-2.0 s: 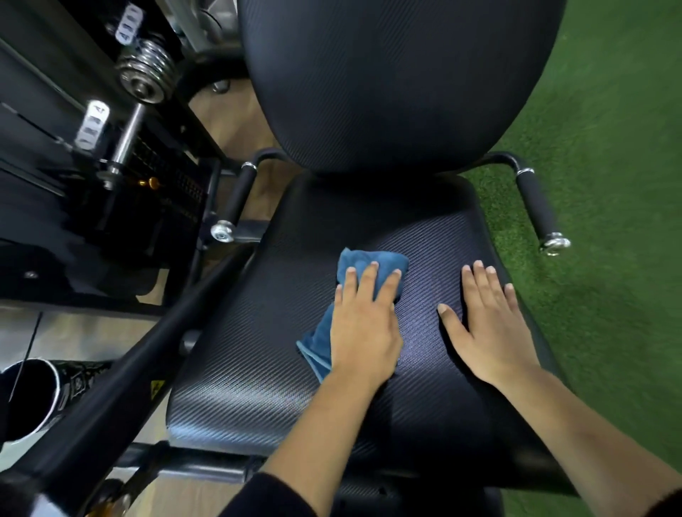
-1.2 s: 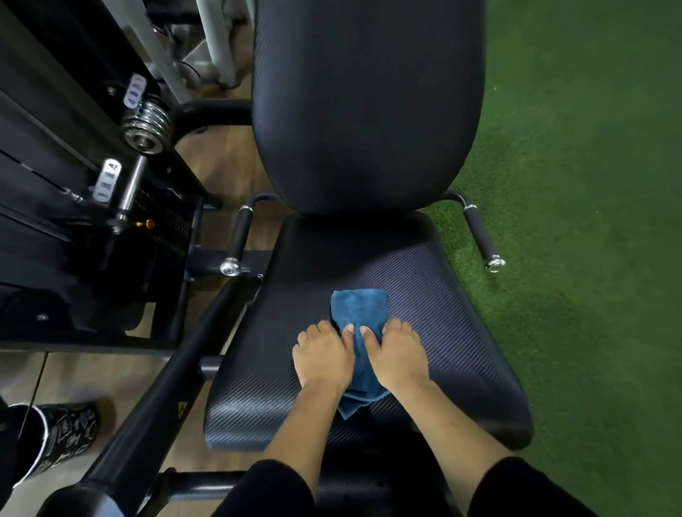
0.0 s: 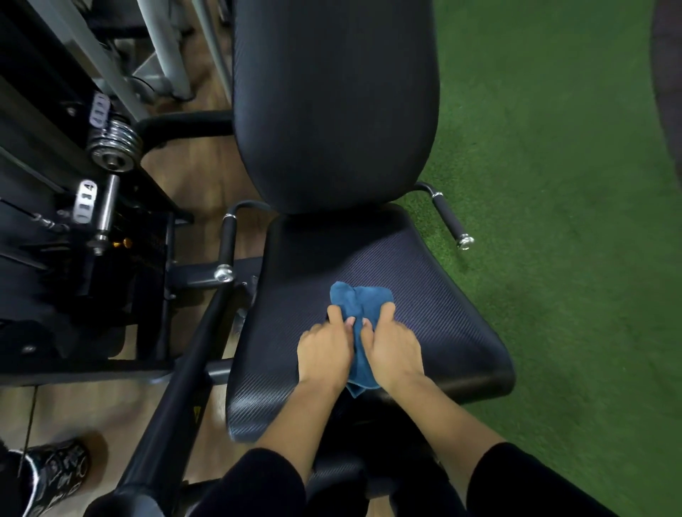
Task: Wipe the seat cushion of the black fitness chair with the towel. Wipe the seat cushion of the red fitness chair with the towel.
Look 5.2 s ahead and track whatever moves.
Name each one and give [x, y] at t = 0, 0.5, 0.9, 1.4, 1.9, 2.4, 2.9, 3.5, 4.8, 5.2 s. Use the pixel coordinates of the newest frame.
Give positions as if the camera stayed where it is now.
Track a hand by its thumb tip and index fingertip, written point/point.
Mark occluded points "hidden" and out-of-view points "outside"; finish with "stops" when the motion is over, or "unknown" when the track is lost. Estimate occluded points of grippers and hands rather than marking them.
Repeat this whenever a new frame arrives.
blue towel: [359, 333] [325, 458] outside hidden hidden hidden hidden outside outside outside
left hand: [350, 318]/[336, 322] [299, 439]/[281, 441] outside unknown
right hand: [365, 315]/[380, 313] [324, 437]/[341, 413] outside unknown

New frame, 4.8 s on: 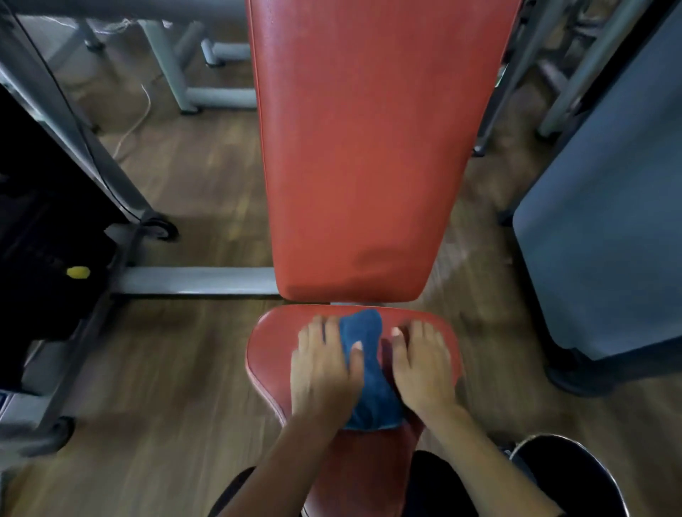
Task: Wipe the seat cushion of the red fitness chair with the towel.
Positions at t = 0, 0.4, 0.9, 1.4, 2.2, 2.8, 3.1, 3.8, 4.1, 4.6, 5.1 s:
blue towel: [368, 371] [347, 363] [334, 364] [320, 354] [310, 369] [293, 343] [299, 370] [342, 351] [326, 342] [345, 338] [345, 343]
left hand: [357, 347]/[338, 329] [353, 342]/[362, 307] [344, 347]/[354, 318] [332, 343]/[343, 311] [320, 357]/[335, 325] [302, 329]/[313, 302] [307, 358]/[326, 327] [360, 344]/[373, 317] [342, 331]/[353, 305] [362, 329]/[374, 306] [363, 333]/[375, 309]
right hand: [398, 331]/[403, 342] [397, 353]/[400, 313] [392, 348]/[398, 312] [392, 352]/[397, 312] [390, 343]/[397, 310] [389, 343]/[397, 310] [390, 343]/[397, 310] [390, 343]/[396, 309] [396, 342]/[401, 309] [402, 349]/[405, 309] [402, 348]/[406, 308]

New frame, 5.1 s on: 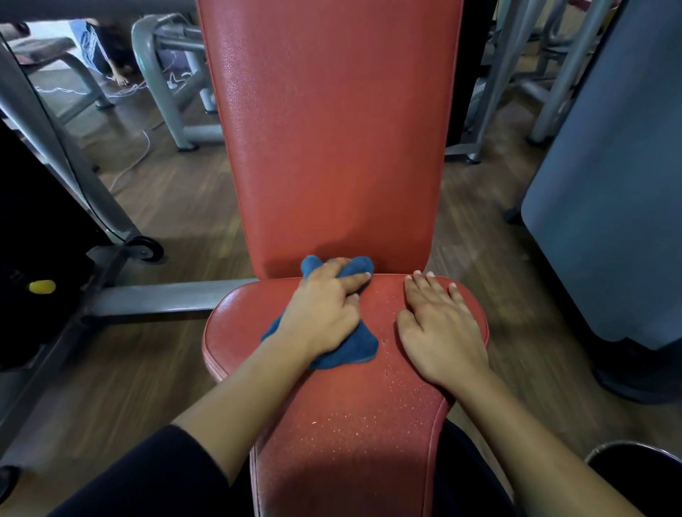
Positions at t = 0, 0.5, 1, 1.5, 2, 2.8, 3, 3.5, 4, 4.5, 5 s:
blue towel: [330, 314] [336, 323] [330, 339] [322, 351] [282, 345] [333, 320] [354, 340] [334, 342] [358, 349] [392, 347] [382, 315]
left hand: [352, 295]/[368, 272] [354, 305]/[375, 282] [348, 316]/[371, 293] [339, 326]/[371, 302] [292, 324]/[323, 298] [354, 294]/[362, 280] [374, 307]/[386, 278] [287, 292]/[283, 268] [290, 292]/[285, 265] [304, 297]/[292, 266] [304, 298]/[293, 267]
right hand: [406, 308]/[406, 268] [407, 309]/[406, 271] [406, 307]/[406, 270] [406, 304]/[406, 269] [405, 302]/[408, 267] [405, 306]/[405, 271] [409, 311]/[408, 273] [309, 292]/[320, 257] [309, 318]/[335, 280] [356, 307]/[366, 270] [353, 286]/[353, 264]

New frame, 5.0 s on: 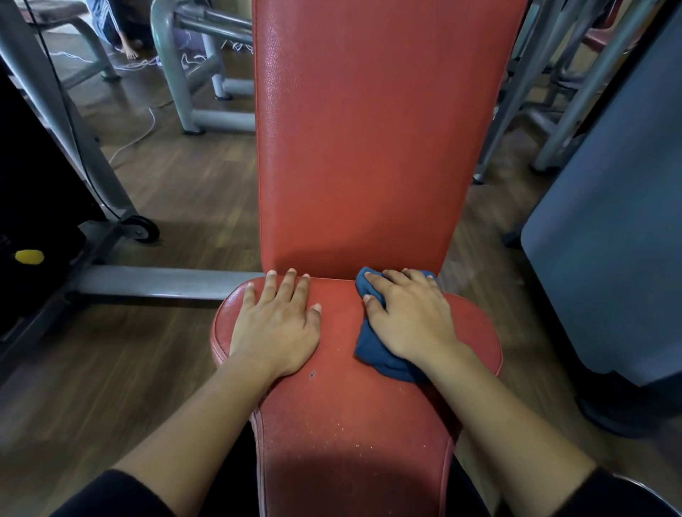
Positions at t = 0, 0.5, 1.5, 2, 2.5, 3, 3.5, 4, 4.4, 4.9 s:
blue towel: [392, 325] [414, 327] [456, 342] [451, 346] [438, 360] [421, 367] [407, 343] [410, 350] [473, 363] [451, 407]
left hand: [316, 300]/[306, 266] [316, 298]/[307, 266] [317, 298]/[309, 265] [319, 297]/[311, 265] [319, 297]/[311, 265] [318, 299]/[310, 266] [319, 299]/[312, 265] [320, 298]/[313, 265] [328, 309]/[325, 288] [310, 324]/[314, 291]
right hand: [367, 293]/[367, 271] [382, 299]/[385, 279] [445, 309]/[432, 287] [441, 313]/[431, 289] [415, 329]/[404, 303] [393, 338]/[383, 305] [388, 317]/[377, 287] [384, 326]/[370, 296] [449, 352]/[428, 318] [426, 396]/[401, 359]

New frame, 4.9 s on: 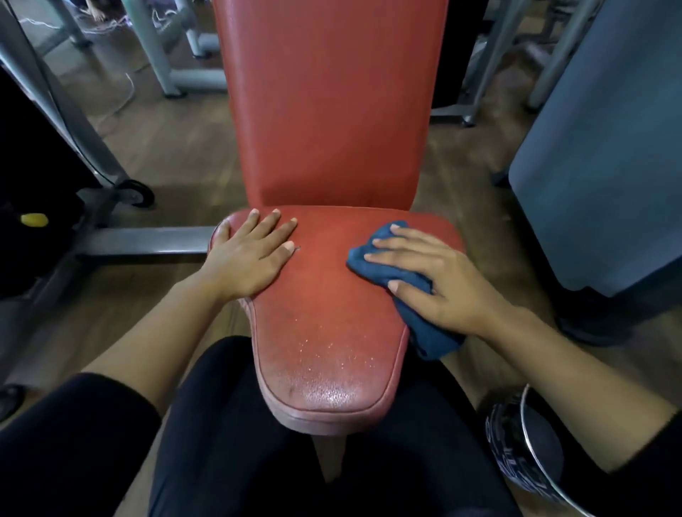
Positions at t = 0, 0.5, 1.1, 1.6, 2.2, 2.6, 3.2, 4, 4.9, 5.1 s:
blue towel: [410, 290] [375, 307] [345, 310] [365, 305] [270, 308] [284, 382] [313, 389] [220, 284] [254, 287] [244, 282]
left hand: [291, 241]/[294, 216] [283, 245]/[287, 219] [281, 244]/[286, 220] [361, 220]/[339, 203] [282, 274]/[306, 232] [324, 366]/[348, 340] [346, 374]/[386, 347] [232, 257]/[251, 226] [245, 239]/[199, 221] [240, 237]/[196, 216]
right hand: [388, 282]/[369, 258] [348, 291]/[328, 263] [315, 266]/[306, 239] [394, 237]/[386, 218] [395, 239]/[386, 215] [396, 240]/[385, 215] [393, 240]/[383, 215] [387, 234]/[379, 210] [333, 258]/[339, 222] [309, 267]/[312, 229]

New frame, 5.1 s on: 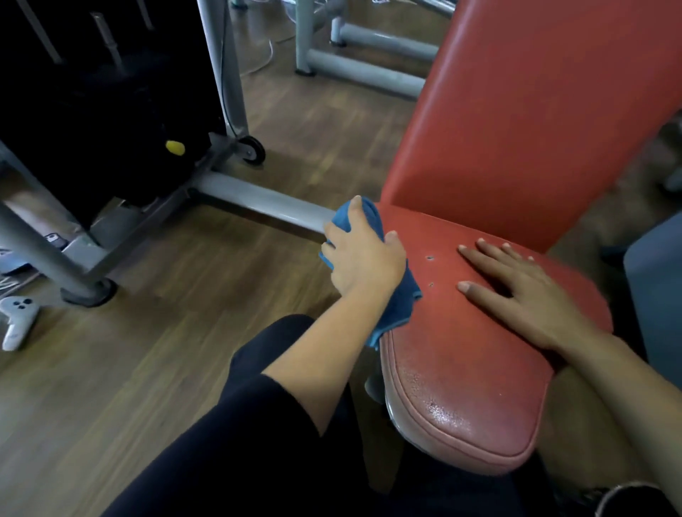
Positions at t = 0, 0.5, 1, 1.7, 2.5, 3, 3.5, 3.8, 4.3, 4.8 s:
blue towel: [375, 272] [379, 279] [370, 267] [393, 245] [417, 288] [451, 282] [447, 281] [472, 302] [528, 299] [552, 301]
left hand: [390, 229]/[354, 194] [396, 235]/[354, 202] [397, 218]/[379, 189] [442, 216]/[433, 196] [457, 255]/[474, 228] [483, 218]/[483, 200] [413, 222]/[411, 199] [423, 228]/[414, 199] [428, 225]/[413, 201] [479, 264]/[463, 226]
right hand: [458, 283]/[457, 244] [448, 271]/[444, 237] [451, 267]/[444, 235] [531, 264]/[528, 242] [542, 263]/[528, 239] [544, 264]/[527, 242] [450, 239]/[452, 214] [458, 244]/[479, 225] [520, 251]/[521, 237] [554, 257]/[547, 258]

